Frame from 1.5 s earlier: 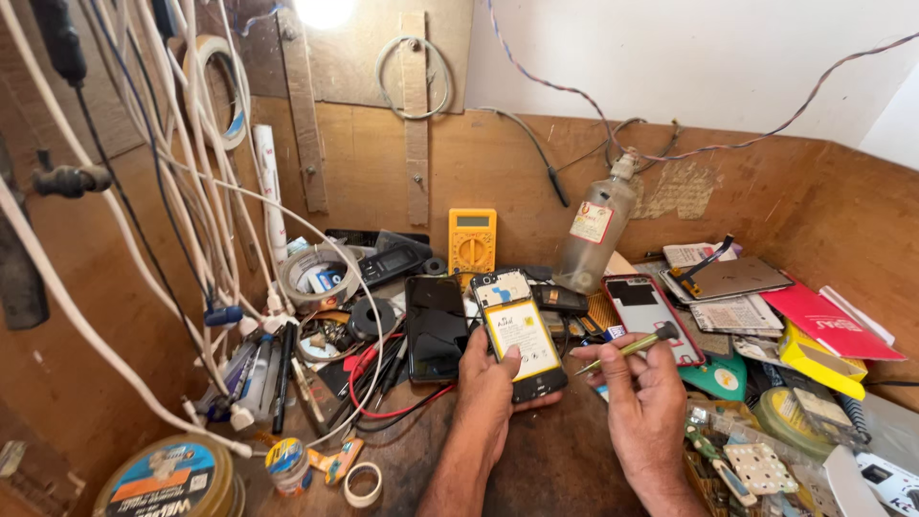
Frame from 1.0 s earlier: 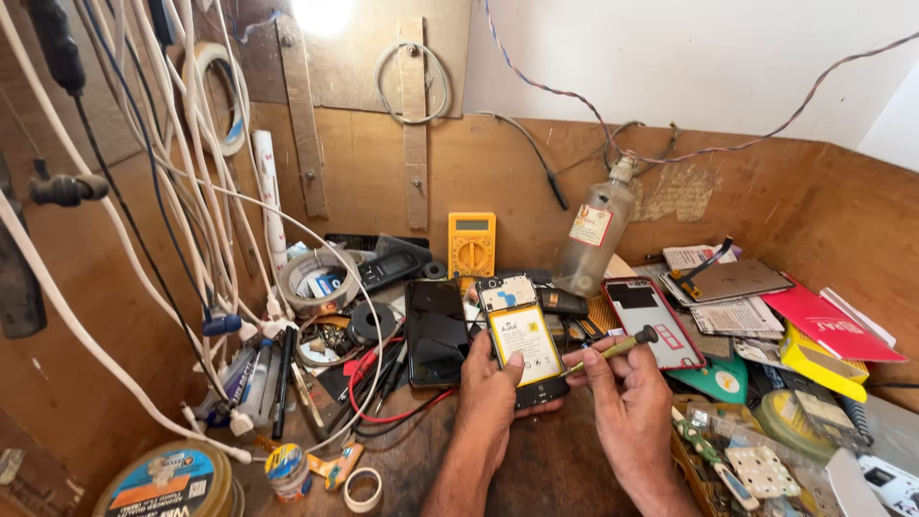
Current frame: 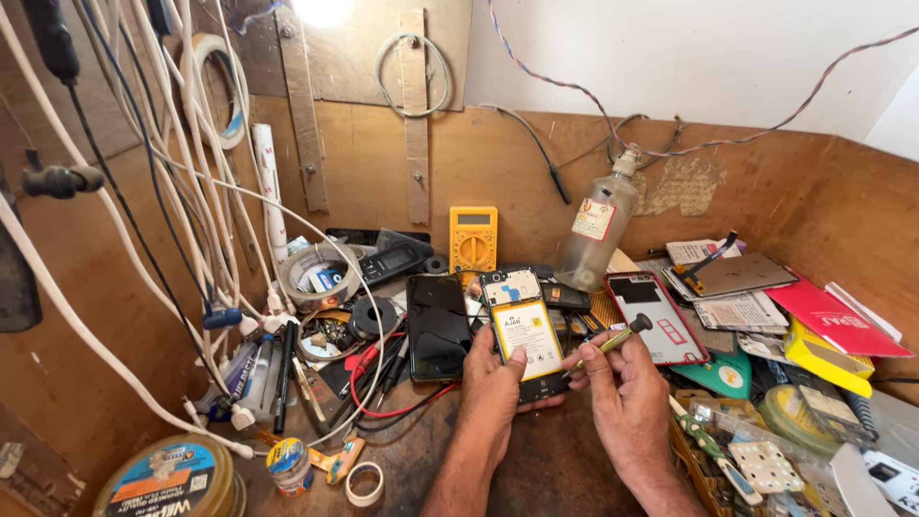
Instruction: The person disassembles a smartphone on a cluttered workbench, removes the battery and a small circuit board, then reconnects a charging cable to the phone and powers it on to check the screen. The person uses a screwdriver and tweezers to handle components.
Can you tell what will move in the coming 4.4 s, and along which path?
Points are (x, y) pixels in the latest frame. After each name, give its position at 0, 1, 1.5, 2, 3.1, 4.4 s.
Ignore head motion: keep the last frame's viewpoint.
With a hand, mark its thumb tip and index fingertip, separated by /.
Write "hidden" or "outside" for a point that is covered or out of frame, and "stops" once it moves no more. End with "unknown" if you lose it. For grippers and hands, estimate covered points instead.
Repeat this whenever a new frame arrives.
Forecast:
opened smartphone with yellow-edged battery: (524, 335) (509, 329) (529, 337) (521, 343) (530, 410) (526, 400)
small black plastic phone board cover: (543, 386) (548, 369) (581, 374) (572, 383) (574, 363) (539, 362)
left hand: (523, 348)/(516, 317) (517, 345)/(502, 319) (534, 343)/(523, 329) (526, 332)/(527, 326) (527, 354)/(530, 352) (550, 417)/(501, 338)
right hand: (588, 346)/(590, 347) (598, 349)/(597, 362) (598, 349)/(589, 372) (598, 350)/(587, 362) (588, 358)/(580, 379) (587, 362)/(586, 350)

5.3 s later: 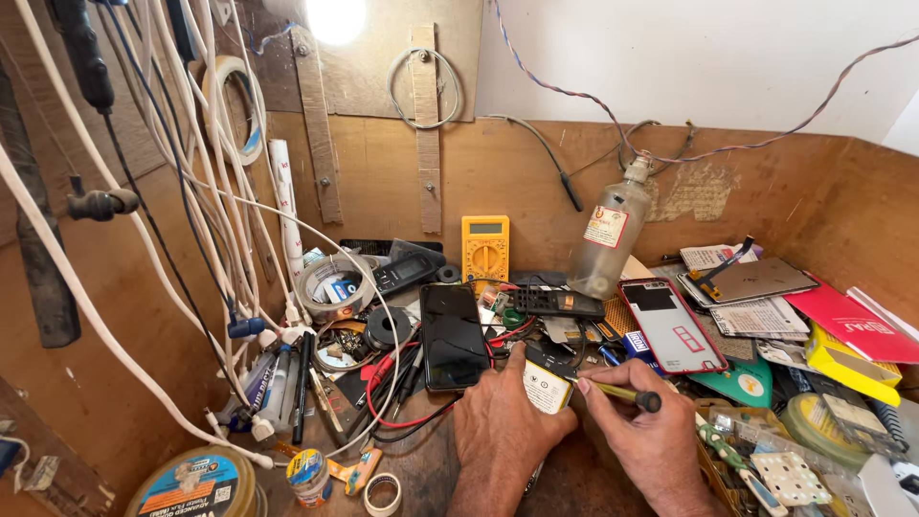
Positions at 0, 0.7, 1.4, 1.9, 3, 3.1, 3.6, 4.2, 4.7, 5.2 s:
yellow-green screwdriver with black cap: (615, 391) (595, 404) (587, 412) (589, 412) (604, 399) (601, 400) (595, 404) (586, 408) (585, 410) (595, 406)
right hand: (587, 388)/(594, 383) (576, 398)/(583, 384) (570, 403)/(580, 391) (571, 403)/(585, 396) (580, 392)/(587, 380) (575, 393)/(583, 383) (570, 399)/(574, 383) (567, 402)/(574, 390) (568, 403)/(577, 393) (570, 388)/(578, 374)

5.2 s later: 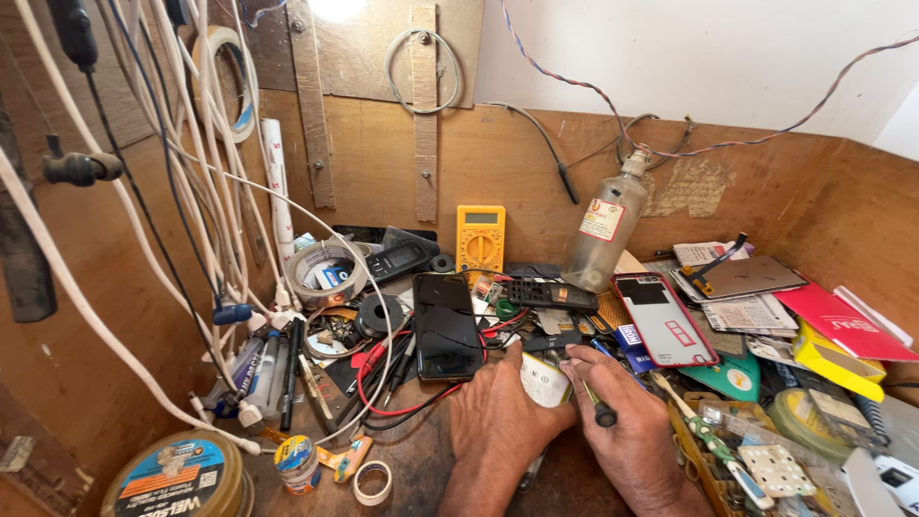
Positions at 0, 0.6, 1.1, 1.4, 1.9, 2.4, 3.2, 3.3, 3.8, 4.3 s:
opened smartphone with yellow-edged battery: (538, 393) (545, 395) (547, 398) (548, 399) (546, 396) (545, 388) (576, 391) (584, 370) (537, 339) (517, 342)
yellow-green screwdriver with black cap: (592, 396) (616, 374) (620, 349) (604, 356) (633, 356) (633, 358) (645, 355) (670, 359) (628, 372) (623, 366)
left hand: (571, 406)/(512, 344) (567, 413)/(515, 339) (565, 417)/(518, 341) (565, 418)/(524, 337) (565, 415)/(523, 334) (568, 404)/(519, 322) (594, 423)/(592, 317) (596, 390)/(559, 302) (502, 334)/(518, 328) (480, 324)/(496, 310)
right hand: (567, 378)/(575, 364) (593, 366)/(604, 360) (608, 348)/(606, 347) (583, 351)/(595, 367) (608, 349)/(619, 368) (610, 357)/(634, 364) (617, 347)/(602, 367) (646, 353)/(626, 360) (609, 355)/(601, 367) (597, 354)/(588, 375)

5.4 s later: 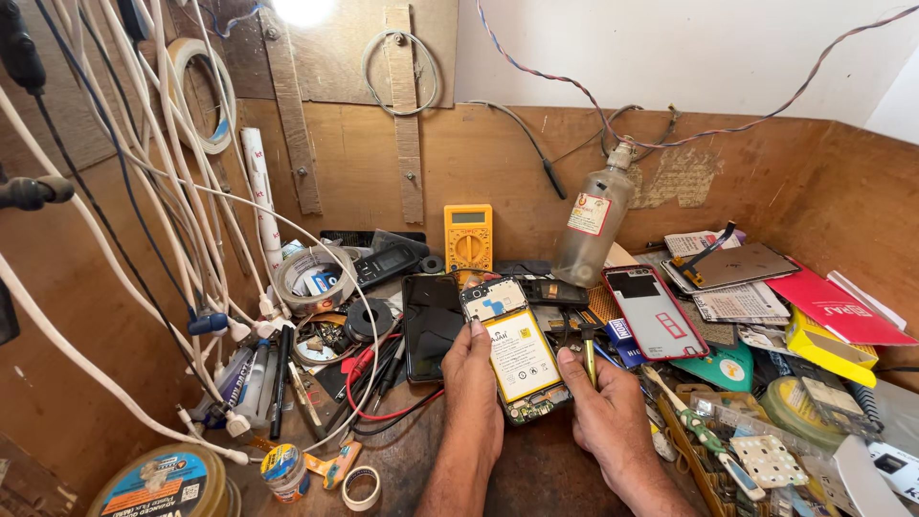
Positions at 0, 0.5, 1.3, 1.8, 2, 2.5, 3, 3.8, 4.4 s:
opened smartphone with yellow-edged battery: (515, 349) (520, 352) (530, 371) (541, 365) (542, 367) stops
left hand: (478, 324)/(501, 314) (478, 327)/(506, 319) (492, 338)/(510, 327) (525, 361)/(502, 326) (532, 364)/(507, 333) (541, 363)/(516, 326) (512, 351)/(490, 299) (489, 346)/(457, 295) (487, 345)/(455, 296)
right hand: (566, 354)/(557, 384) (569, 355)/(559, 386) (564, 365)/(556, 379) (575, 363)/(580, 374) (573, 364)/(579, 369) (576, 356)/(584, 355) (590, 356)/(594, 349) (587, 367)/(598, 357) (586, 368)/(596, 358)

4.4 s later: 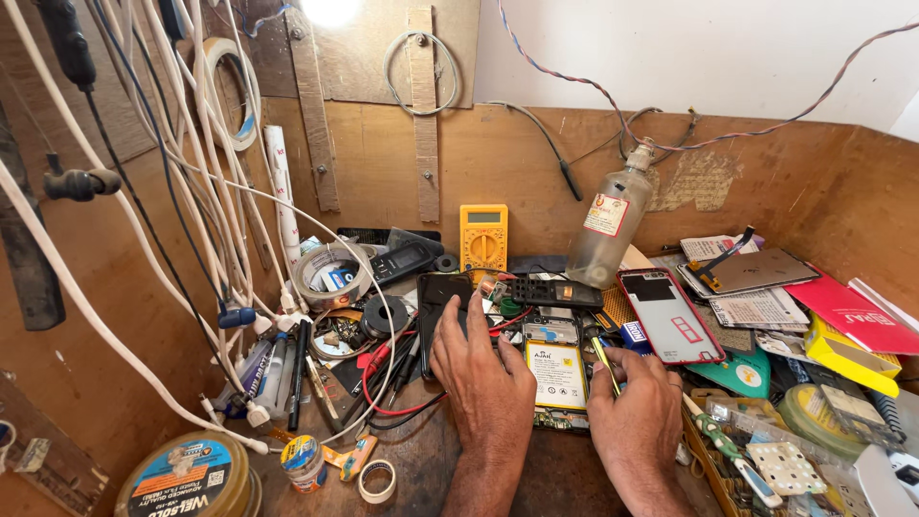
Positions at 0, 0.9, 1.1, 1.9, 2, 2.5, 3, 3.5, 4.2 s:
yellow-green screwdriver with black cap: (605, 365) (603, 369) (602, 368) (593, 367) stops
left hand: (503, 342)/(472, 293) (487, 343)/(444, 294) (485, 342)/(440, 295) (479, 345)/(427, 299) stops
right hand: (601, 367)/(611, 358) (598, 380)/(612, 362) (597, 382)/(612, 363) (599, 386)/(614, 366) (598, 382)/(614, 364) (590, 370)/(604, 353) (587, 370)/(598, 357) (566, 351)/(576, 330) (564, 351)/(571, 333)

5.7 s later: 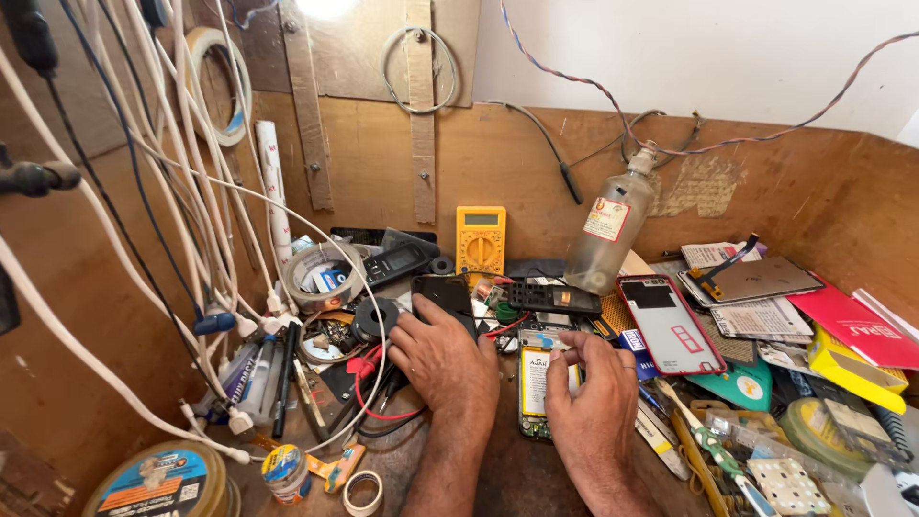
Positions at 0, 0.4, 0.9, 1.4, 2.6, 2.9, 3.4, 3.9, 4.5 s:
black smartphone with dark screen: (448, 310) (449, 306) (448, 298) (454, 285) (469, 294) (473, 300) (472, 307) (479, 309) (497, 304)
left hand: (485, 340)/(410, 298) (483, 340)/(409, 302) (486, 336)/(421, 307) (497, 314)/(414, 279) (506, 300)/(466, 292) (489, 295)/(486, 293) (481, 294)/(476, 302) (427, 295)/(497, 294) (452, 302)/(487, 294)

